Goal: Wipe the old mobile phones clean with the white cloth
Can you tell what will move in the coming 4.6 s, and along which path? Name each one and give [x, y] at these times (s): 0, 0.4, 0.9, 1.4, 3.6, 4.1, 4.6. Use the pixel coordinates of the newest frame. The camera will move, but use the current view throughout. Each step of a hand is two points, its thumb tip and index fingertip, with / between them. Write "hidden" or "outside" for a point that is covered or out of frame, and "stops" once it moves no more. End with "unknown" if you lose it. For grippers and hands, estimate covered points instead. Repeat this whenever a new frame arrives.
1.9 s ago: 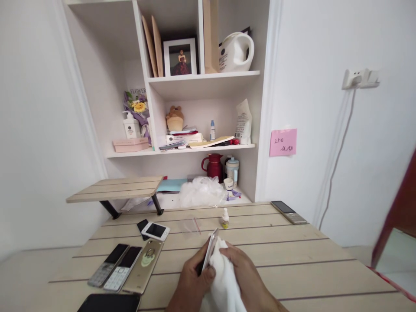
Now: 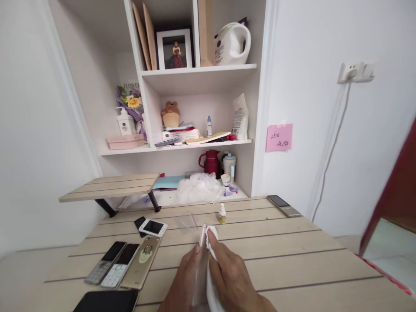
rose gold smartphone: [202, 260] [206, 250] [194, 250] [201, 265] hidden [266, 202] [267, 212]
white cloth: [213, 277] [218, 276] [218, 293] outside hidden hidden [215, 283]
left hand: [204, 260]/[208, 251] [212, 253]/[216, 244] [197, 240]/[204, 242] [197, 243]/[217, 255] unknown
right hand: [216, 258]/[210, 231] [219, 246]/[216, 221] [219, 248]/[214, 227] [218, 268]/[215, 271] unknown

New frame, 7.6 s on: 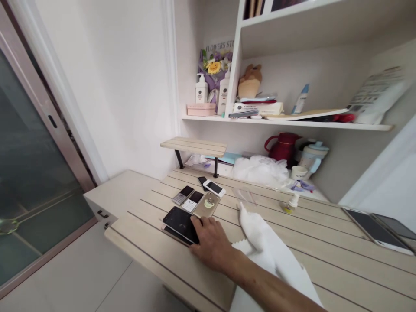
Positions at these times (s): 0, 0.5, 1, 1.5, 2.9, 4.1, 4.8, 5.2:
white Honor smartphone: [182, 223] [183, 220] [218, 193] [253, 174] [283, 172] [302, 185] [302, 185] [305, 187]
small spray bottle with yellow label: [291, 205] [291, 205] [291, 205] [291, 205] [329, 188] [350, 190] [351, 196] [358, 193]
right hand: [195, 247]/[192, 220] [196, 233]/[199, 214] unknown

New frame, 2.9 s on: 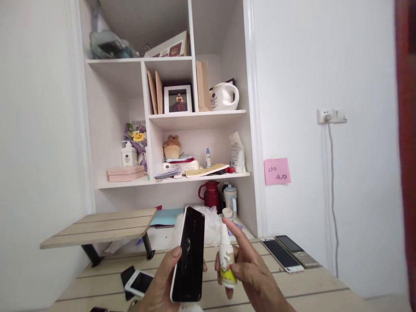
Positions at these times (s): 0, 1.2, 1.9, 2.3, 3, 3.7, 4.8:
white Honor smartphone: [189, 255] [207, 266] [206, 266] [209, 269] [203, 263] [208, 265] [208, 256]
small spray bottle with yellow label: [227, 258] [236, 258] [236, 269] [241, 260] [225, 299] [243, 247] [225, 275]
left hand: [182, 246]/[197, 257] [196, 250]/[207, 252] [196, 247]/[207, 254] [200, 248]/[216, 263] [193, 245]/[205, 251] [198, 245]/[218, 253] [200, 252]/[211, 251]
right hand: [231, 265]/[223, 221] [233, 271]/[225, 243] [233, 280]/[224, 251] [239, 265]/[232, 238] [231, 306]/[212, 270] [239, 258]/[236, 228] [220, 287]/[216, 244]

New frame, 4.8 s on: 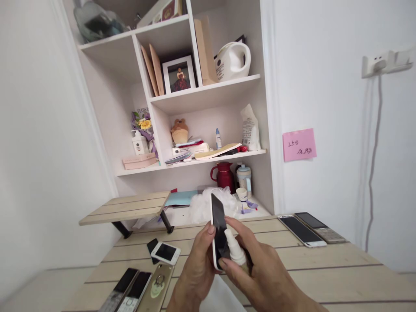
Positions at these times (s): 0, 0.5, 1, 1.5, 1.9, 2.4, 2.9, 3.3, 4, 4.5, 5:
white Honor smartphone: [218, 231] [209, 223] [213, 220] [211, 227] [224, 245] [231, 249] [232, 249] [235, 252] [222, 233] [212, 232] [215, 238]
small spray bottle with yellow label: [235, 249] [241, 250] [253, 246] [239, 246] [257, 222] [262, 224] [261, 228] [262, 228] [227, 278] [234, 257] [248, 234]
left hand: [210, 228]/[221, 227] [208, 224]/[215, 224] [197, 220]/[205, 212] [196, 222]/[215, 215] [211, 227]/[239, 235] [217, 228]/[251, 247] [219, 230]/[250, 246] [222, 231]/[252, 247] [212, 223]/[235, 236] [203, 220]/[223, 219] [204, 220]/[232, 236]
right hand: [231, 259]/[225, 221] [237, 253]/[232, 221] [240, 233]/[243, 212] [231, 245]/[231, 218] [252, 227]/[249, 204] [256, 227]/[251, 209] [256, 229]/[250, 211] [254, 229]/[248, 212] [226, 283]/[209, 269] [229, 262]/[218, 242] [242, 237]/[236, 219]

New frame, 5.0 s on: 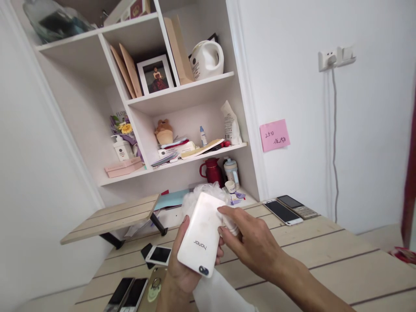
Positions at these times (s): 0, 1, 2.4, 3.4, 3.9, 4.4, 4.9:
white cloth: [220, 295] [220, 295] [208, 275] [191, 247] [209, 267] [213, 266] [212, 290]
white Honor smartphone: [202, 234] [178, 227] [171, 229] [175, 231] [185, 242] [191, 251] [197, 241]
small spray bottle with yellow label: [231, 225] [231, 237] hidden [224, 237] stops
left hand: [191, 219]/[218, 229] [161, 217]/[192, 213] [162, 219]/[181, 216] [168, 219]/[180, 213] [175, 223]/[200, 231] [186, 228]/[204, 236] [187, 223]/[205, 225]
right hand: [226, 228]/[220, 213] [234, 238]/[235, 224] [209, 231]/[212, 238] [193, 261]/[183, 234] [209, 237]/[197, 215] [214, 237]/[201, 211] [205, 255]/[187, 234]

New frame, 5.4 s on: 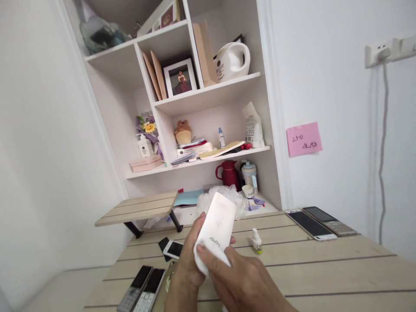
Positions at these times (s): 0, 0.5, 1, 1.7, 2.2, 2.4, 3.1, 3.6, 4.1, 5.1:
white cloth: [214, 258] [217, 256] [226, 239] [246, 267] [238, 255] [222, 240] [228, 251] [232, 269] [240, 271] [235, 276]
white Honor smartphone: [215, 231] [216, 229] [223, 239] [217, 244] [219, 245] [213, 237] [208, 239] [204, 240] [201, 240] [208, 238]
left hand: [206, 215]/[224, 217] [204, 214]/[224, 220] [213, 222]/[226, 225] [210, 225]/[229, 239] [216, 230]/[221, 229] [207, 224]/[212, 225] unknown
right hand: [224, 268]/[202, 246] [221, 269]/[199, 251] [231, 249]/[215, 225] [241, 234]/[229, 208] [235, 243]/[227, 213] [229, 250]/[215, 223] [232, 253]/[215, 229] [233, 247]/[216, 226] [238, 242]/[222, 220] [231, 251]/[214, 229]

